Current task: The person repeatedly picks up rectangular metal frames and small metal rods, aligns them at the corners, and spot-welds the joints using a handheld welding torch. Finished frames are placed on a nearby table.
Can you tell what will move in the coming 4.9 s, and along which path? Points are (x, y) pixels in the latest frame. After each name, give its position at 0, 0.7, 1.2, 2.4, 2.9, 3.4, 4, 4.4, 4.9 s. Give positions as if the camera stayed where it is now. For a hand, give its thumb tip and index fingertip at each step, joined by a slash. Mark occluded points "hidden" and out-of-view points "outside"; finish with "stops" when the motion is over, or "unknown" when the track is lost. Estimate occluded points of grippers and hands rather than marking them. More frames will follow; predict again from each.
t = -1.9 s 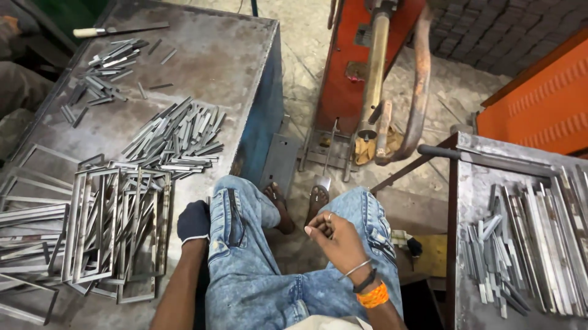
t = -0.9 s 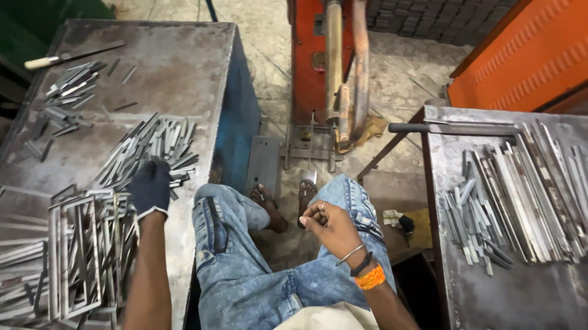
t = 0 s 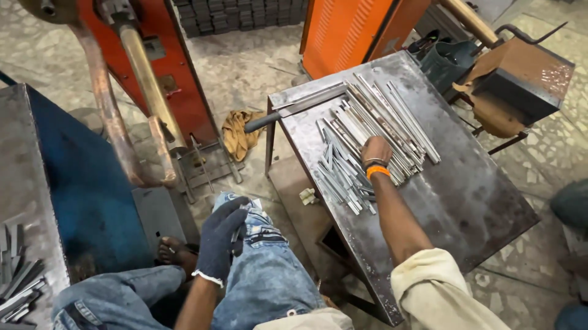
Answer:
short metal strip: (235, 237) (216, 241) (149, 204) (174, 184) (158, 193) (132, 239) (121, 249) (70, 279) outside
long metal strip: (379, 124) (383, 125) (264, 170) (264, 156) (252, 163) (225, 199) (206, 215) (168, 226) (107, 237)
short metal strip: hidden hidden hidden hidden hidden hidden hidden (333, 154) (245, 198)
left hand: (242, 212)/(248, 202) (220, 216)/(225, 205) (150, 215)/(140, 197) (174, 190)/(167, 176) (164, 196)/(120, 174) (127, 239)/(151, 224) (242, 209)/(246, 206) (199, 211)/(205, 207) (146, 213)/(153, 210)
right hand: (361, 148)/(367, 146) (374, 135)/(379, 126) (247, 171)/(247, 162) (228, 171)/(224, 158) (218, 180)/(218, 167) (240, 199)/(240, 191) (286, 191)/(279, 193) (334, 152)/(338, 150) (242, 198)/(247, 175)

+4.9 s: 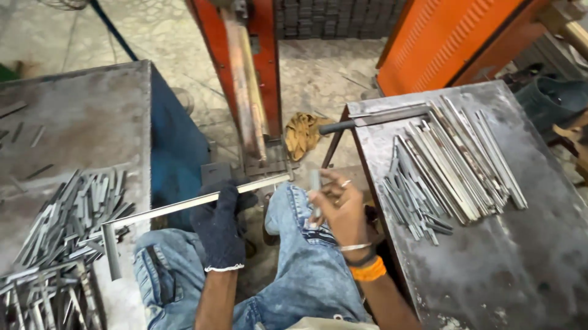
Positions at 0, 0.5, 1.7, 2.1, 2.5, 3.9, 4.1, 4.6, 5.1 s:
short metal strip: (111, 250) (72, 261) (108, 261) (144, 286) (276, 318) outside outside outside outside
long metal strip: (198, 201) (167, 202) (172, 204) (202, 214) (259, 237) (222, 268) (234, 276) (237, 266) (240, 255)
short metal strip: (315, 194) (271, 189) (272, 177) (275, 182) (283, 167) (215, 169) (231, 170) (235, 165) (236, 162)
long metal strip: hidden hidden hidden hidden hidden (315, 242) (293, 250) (288, 248) (291, 238)
left hand: (231, 188)/(236, 186) (201, 187)/(203, 185) (206, 187)/(223, 188) (218, 199)/(204, 187) (269, 213)/(271, 221) (213, 227)/(193, 195) (225, 227)/(219, 199) (233, 224)/(220, 193) (238, 221)/(222, 190)
right hand: (313, 194)/(320, 173) (266, 196)/(267, 168) (273, 182)/(290, 143) (280, 192)/(290, 153) (368, 181)/(365, 182) (308, 227)/(309, 192) (286, 240)/(285, 203) (281, 236)/(280, 201) (286, 231)/(286, 196)

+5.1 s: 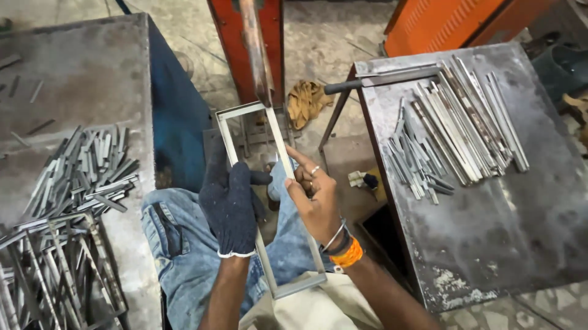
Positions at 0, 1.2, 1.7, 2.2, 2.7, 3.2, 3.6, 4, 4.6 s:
short metal strip: (300, 285) (270, 116) (267, 123) (240, 178) (127, 196) (87, 178) (87, 164) stops
long metal strip: (245, 202) (364, 126) (354, 135) (317, 194) (228, 201) (194, 185) (192, 174) stops
short metal strip: (242, 109) (429, 78) (420, 87) (389, 163) (314, 155) (284, 140) (279, 133) stops
long metal strip: (295, 188) (348, 84) (346, 90) (315, 149) (217, 154) (178, 138) (178, 128) stops
left hand: (244, 167)/(227, 138) (271, 117)/(265, 107) (268, 126)/(261, 114) (282, 155)/(284, 147) (260, 146)/(266, 138) (184, 104)/(213, 137) (187, 95)/(214, 127) (186, 92)/(214, 124) (191, 93)/(215, 126)
right hand: (291, 182)/(291, 148) (297, 106)/(283, 98) (296, 113)/(284, 106) (270, 155)/(254, 143) (315, 145)/(318, 126) (280, 130)/(282, 116) (278, 124)/(281, 109) (278, 124)/(281, 107) (273, 127)/(281, 109)

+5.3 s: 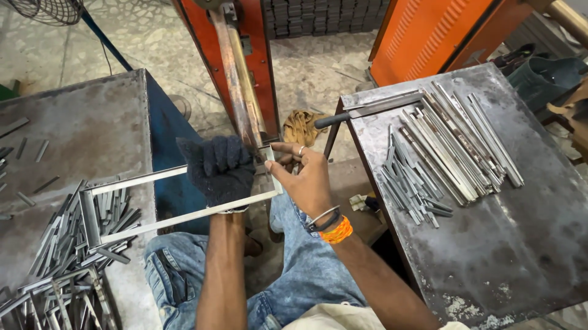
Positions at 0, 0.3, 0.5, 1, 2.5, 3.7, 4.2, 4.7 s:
short metal strip: (90, 219) (92, 221) (90, 224) (89, 232) hidden hidden hidden hidden
long metal strip: (190, 216) (191, 218) (191, 220) (190, 225) outside outside hidden hidden
long metal strip: (175, 171) (176, 173) (175, 177) (173, 181) outside outside hidden hidden
left hand: (183, 142)/(209, 172) (181, 145)/(209, 173) (178, 146)/(207, 175) (175, 151)/(203, 180) (96, 302)/(92, 307) (212, 203)/(208, 194) (301, 189)/(299, 186) (329, 189)/(328, 184)
right hand: (268, 164)/(271, 146) (269, 163)/(272, 146) (268, 166)/(270, 149) (263, 166)/(266, 152) (234, 242)/(237, 238) (381, 174)/(382, 171) (434, 171)/(447, 160) (448, 159)/(452, 150)

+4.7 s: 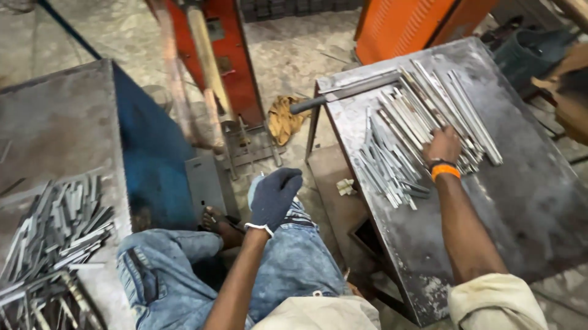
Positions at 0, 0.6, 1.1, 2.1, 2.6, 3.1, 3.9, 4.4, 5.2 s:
long metal strip: hidden hidden (417, 142) (301, 183) (241, 198) (138, 199) (125, 188) (125, 187) (191, 183)
short metal strip: hidden hidden hidden hidden (381, 126) (270, 163) (230, 156) (230, 155) (277, 161)
left hand: (299, 180)/(298, 175) (309, 184)/(308, 179) (309, 186)/(308, 179) (307, 168)/(308, 155) (265, 186)/(264, 176) (192, 172)/(188, 170) (183, 161)/(178, 164) (183, 159)/(176, 160) (184, 195)/(181, 185)
right hand: (428, 142)/(432, 133) (412, 142)/(416, 141) (412, 141)/(421, 139) (373, 135)/(376, 137) (384, 122)/(387, 124) (266, 169)/(268, 153) (226, 158)/(230, 143) (224, 154)/(227, 141) (271, 161)/(287, 128)

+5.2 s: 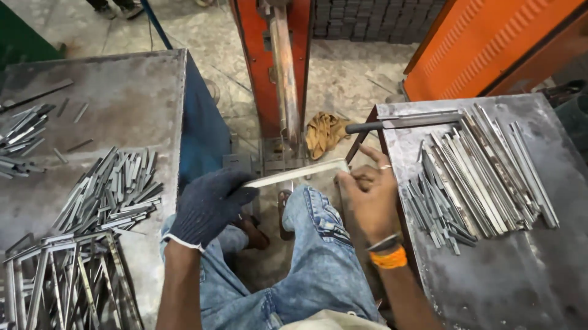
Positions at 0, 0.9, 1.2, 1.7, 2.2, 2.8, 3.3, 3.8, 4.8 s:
long metal strip: (262, 182) (288, 197) (286, 195) (296, 196) (380, 166) (379, 163) (381, 159) (374, 163) (277, 189)
short metal strip: (347, 176) (355, 211) (347, 209) (359, 214) (457, 204) (458, 190) (462, 187) (455, 189) (336, 224)
short metal strip: hidden hidden hidden (139, 172) (279, 170) (295, 160) (296, 160) (294, 166) (245, 128)
left hand: (255, 191)/(251, 181) (168, 193)/(162, 188) (154, 187)/(152, 186) (148, 174)/(142, 177) (278, 177)/(275, 164) (297, 166)/(290, 153) (297, 161)/(293, 149) (301, 167)/(290, 147) (282, 185)/(287, 189)
right hand: (340, 175)/(360, 147) (271, 201)/(267, 190) (269, 199)/(266, 190) (274, 203)/(274, 189) (345, 162)/(354, 156) (337, 161)/(346, 155) (338, 159)/(348, 154) (338, 164)/(347, 157) (422, 192)/(422, 194)

